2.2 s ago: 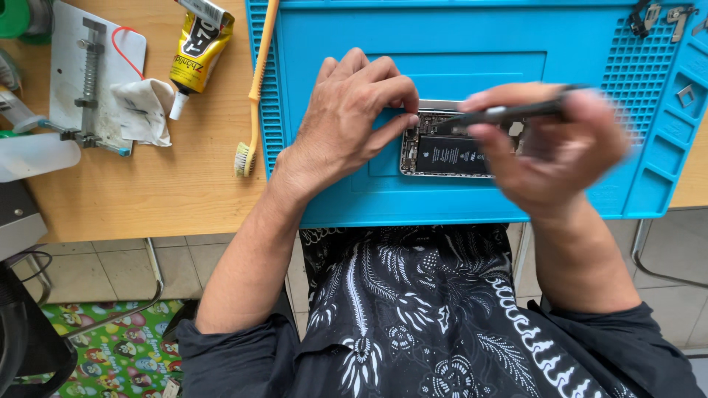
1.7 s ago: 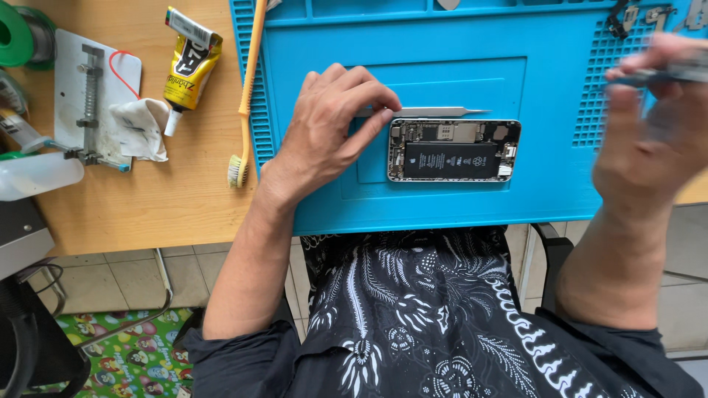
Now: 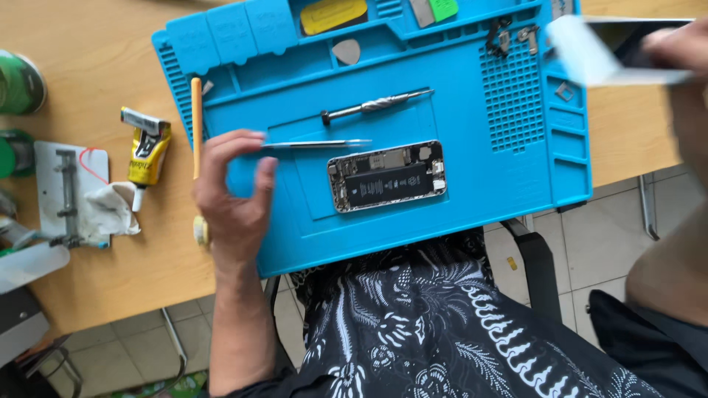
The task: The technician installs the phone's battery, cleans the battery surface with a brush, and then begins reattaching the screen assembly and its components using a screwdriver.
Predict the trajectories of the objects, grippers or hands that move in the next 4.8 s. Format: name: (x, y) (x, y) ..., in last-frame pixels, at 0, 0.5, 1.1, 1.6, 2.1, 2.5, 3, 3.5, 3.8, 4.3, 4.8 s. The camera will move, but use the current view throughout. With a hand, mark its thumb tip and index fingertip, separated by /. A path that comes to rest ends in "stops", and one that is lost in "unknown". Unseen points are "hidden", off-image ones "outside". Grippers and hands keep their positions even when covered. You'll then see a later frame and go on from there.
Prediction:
open phone body with battery: (387, 176) (387, 176) (383, 176) (368, 98) (286, 54) stops
white phone screen assembly: (619, 50) (305, 143) (287, 132) (279, 171) (323, 185) (403, 191) (426, 239) (433, 243) (405, 236) (345, 214) (369, 214)
left hand: (270, 155)/(260, 144) (319, 206)/(295, 178) (260, 154)/(256, 118) (264, 200)/(252, 162) (315, 218)/(294, 197) (363, 238)/(360, 217) (376, 261)/(386, 243) (382, 262)/(391, 243) (384, 233)/(386, 234) (333, 215)/(295, 181) (368, 222)/(362, 219)
right hand: (664, 55)/(650, 40) (345, 230)/(349, 231) (390, 204)/(383, 158) (379, 133)/(377, 75) (344, 113)/(313, 101) (433, 182)/(413, 185) (467, 229)/(434, 232) (454, 234)/(437, 236) (421, 242)/(409, 230) (375, 204)/(368, 210) (404, 210)/(398, 207)

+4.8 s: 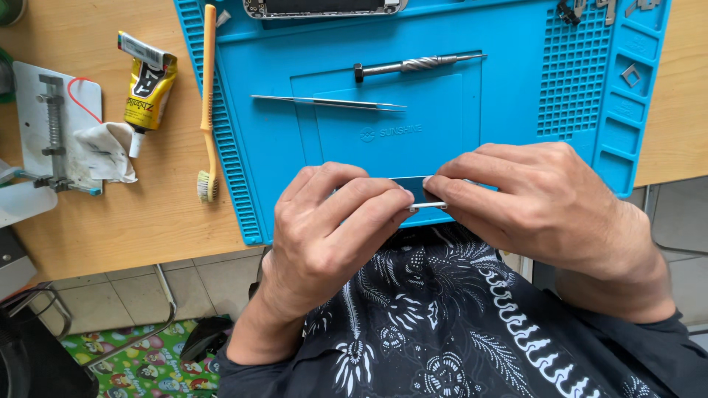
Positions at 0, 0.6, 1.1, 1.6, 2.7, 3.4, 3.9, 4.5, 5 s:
silver precision screwdriver: (419, 65) (419, 65) (419, 65) (401, 71) (621, 107) (672, 117) (668, 46) (558, 117) (542, 125)
white phone screen assembly: (407, 192) (399, 189) (239, 214) (214, 165) (251, 115) (264, 131) (273, 128) (372, 108) (378, 121)
left hand: (411, 203)/(403, 198) (406, 189)/(391, 162) (285, 209)/(288, 186) (255, 163)/(199, 141) (274, 132)/(236, 102) (294, 148)/(236, 111) (301, 143)/(233, 101) (392, 152)/(409, 144) (413, 159)/(413, 154)
right hand: (444, 191)/(437, 187) (430, 189)/(423, 180) (331, 224)/(318, 191) (446, 70)/(416, 42) (637, 114)/(630, 89) (660, 103)/(707, 80) (659, 34)/(705, 17) (548, 129)/(580, 99) (530, 138)/(561, 104)

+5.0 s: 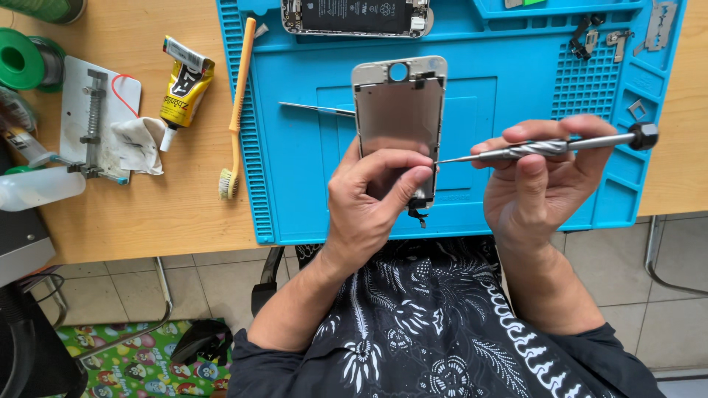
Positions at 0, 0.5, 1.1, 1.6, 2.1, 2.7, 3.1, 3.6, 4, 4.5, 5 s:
silver precision screwdriver: (548, 148) (557, 178) (565, 234) (566, 253) (561, 244) (560, 227) (560, 229) (555, 228) (581, 218) (576, 215) (568, 172)
white phone screen assembly: (398, 133) (396, 144) (414, 162) (417, 167) (416, 167) (419, 167) (416, 164) (414, 161) (397, 154) (404, 161) (402, 153)
left hand: (427, 170)/(428, 166) (428, 188)/(426, 179) (429, 205)/(436, 198) (428, 209)/(441, 203) (427, 208)/(439, 201) (430, 210)/(442, 201) (433, 206)/(443, 198) (435, 204)/(442, 195) (415, 191)/(420, 188) (421, 196)/(426, 194) (429, 193)/(432, 191)
right hand: (536, 158)/(566, 129) (535, 179)/(656, 156) (534, 240)/(580, 212) (529, 250)/(531, 231) (526, 245)/(531, 223) (538, 235)/(596, 214) (532, 235)/(547, 213) (524, 232)/(602, 216) (566, 225)/(693, 249) (551, 221)/(653, 228) (558, 190)/(599, 169)

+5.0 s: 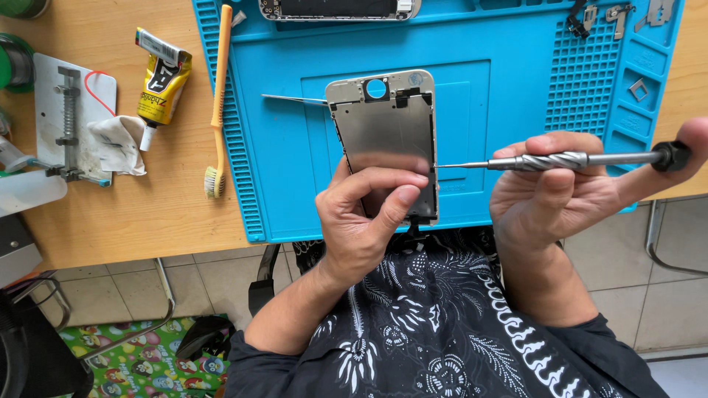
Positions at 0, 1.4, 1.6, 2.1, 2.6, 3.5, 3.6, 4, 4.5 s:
silver precision screwdriver: (561, 161) (537, 118) (539, 116) (531, 115) (533, 114) (550, 155) stops
white phone screen assembly: (386, 146) (393, 128) (398, 127) (385, 119) (386, 123) (405, 128) stops
left hand: (416, 187)/(419, 185) (420, 150)/(425, 151) (424, 153)/(429, 154) (416, 144)/(421, 144) (419, 149)/(420, 150) (442, 167)/(435, 157) stops
right hand: (551, 181)/(594, 157) (564, 115)/(634, 74) (561, 106)/(650, 82) (540, 113)/(646, 92) (539, 111)/(639, 83) (568, 138)/(660, 125) (572, 141)/(661, 128) (585, 150)/(659, 140) (601, 159)/(655, 152)

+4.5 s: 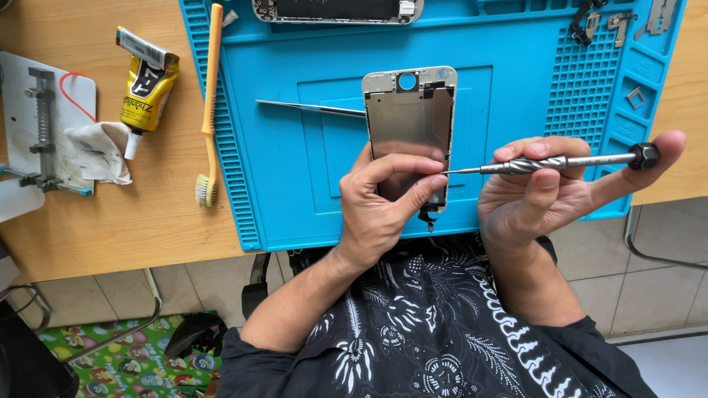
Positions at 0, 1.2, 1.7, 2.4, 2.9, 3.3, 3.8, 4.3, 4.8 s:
silver precision screwdriver: (548, 165) (558, 163) (547, 164) (513, 186) (501, 182) (495, 181) (498, 173) stops
white phone screen assembly: (409, 138) (436, 165) stops
left hand: (446, 178)/(437, 169) (435, 166)/(401, 183) stops
right hand: (604, 171)/(656, 164) (529, 158)/(676, 148) (517, 160)/(650, 162) (466, 196)/(592, 207) (465, 195)/(557, 183) (484, 191)/(552, 180) (480, 177)/(562, 157) (485, 180)/(553, 159) (495, 181)/(563, 165)

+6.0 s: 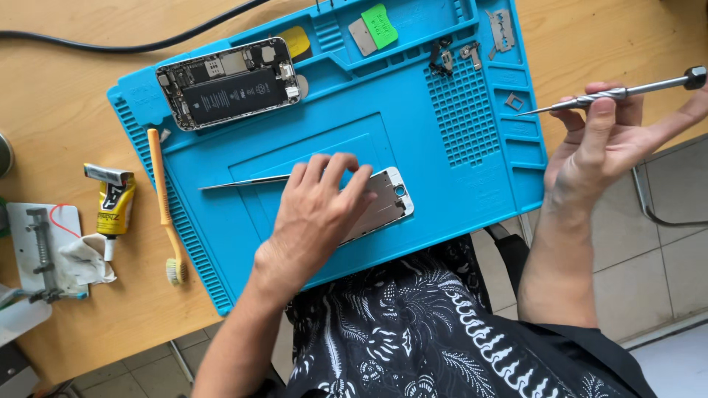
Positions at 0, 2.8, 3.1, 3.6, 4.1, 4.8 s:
silver precision screwdriver: (612, 95) (535, 77) stops
L-shaped metal bracket: (471, 54) (471, 54) (478, 62) (381, 137) (358, 171) hidden
small curved metal bracket: (492, 52) (492, 52) (492, 52) (481, 59) (430, 147) (428, 152)
left hand: (372, 189)/(361, 177) (449, 37)/(459, 42) (476, 41)/(467, 42) (382, 143)/(376, 140) (350, 166)/(353, 168) (392, 175)/(395, 188)
right hand: (607, 96)/(704, 95) (702, 229)/(668, 199) (498, 43)/(490, 34) (483, 57)/(487, 53) (440, 142)/(437, 138) (440, 134)/(435, 126)

